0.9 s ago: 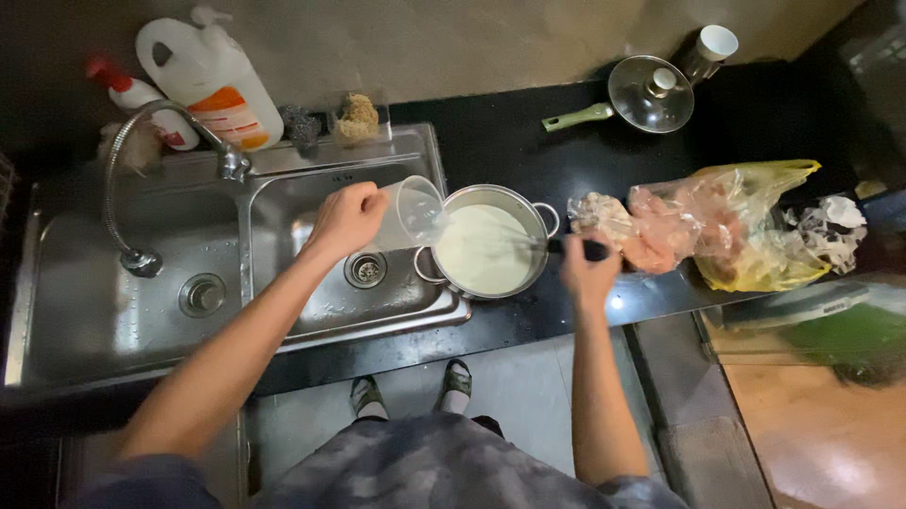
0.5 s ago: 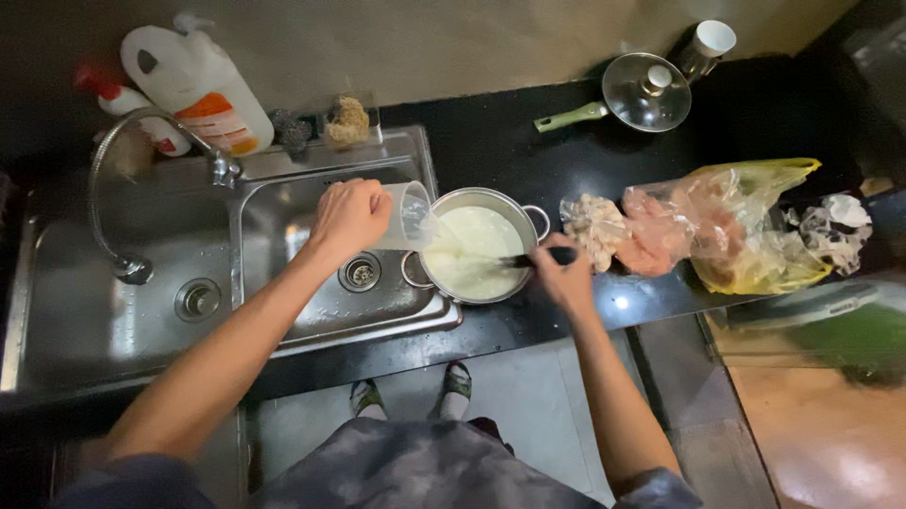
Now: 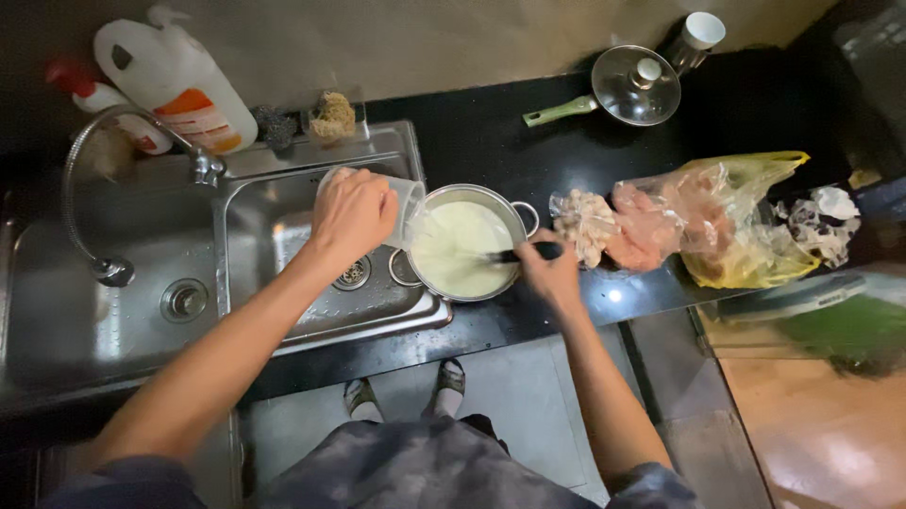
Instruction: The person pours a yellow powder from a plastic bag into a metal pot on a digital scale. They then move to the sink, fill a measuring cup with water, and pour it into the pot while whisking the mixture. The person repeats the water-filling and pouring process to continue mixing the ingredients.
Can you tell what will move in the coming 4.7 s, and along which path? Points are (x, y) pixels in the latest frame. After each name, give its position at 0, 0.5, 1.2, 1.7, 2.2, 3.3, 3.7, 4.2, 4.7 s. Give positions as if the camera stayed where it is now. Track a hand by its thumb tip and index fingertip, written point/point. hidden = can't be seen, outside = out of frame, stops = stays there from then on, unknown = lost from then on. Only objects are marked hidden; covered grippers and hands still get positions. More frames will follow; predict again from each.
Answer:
clear plastic measuring cup: (385, 208) (386, 171) (367, 192) (254, 219) (182, 230) hidden hidden hidden hidden
wire whisk with black handle: (498, 257) (501, 253) (519, 235) (526, 239) (536, 232) (517, 247) (510, 252) (520, 257) (524, 252)
left hand: (394, 195)/(381, 202) (416, 191)/(404, 193) (326, 190)/(313, 206) (285, 246)/(275, 254) (156, 239)/(152, 254) unknown
right hand: (533, 236)/(537, 243) (540, 236)/(542, 242) (542, 227)/(549, 234) (544, 228)/(548, 233) (545, 221)/(549, 224) (493, 186)/(503, 183) (541, 238)/(562, 228) (538, 241)/(546, 249) (545, 227)/(552, 224)

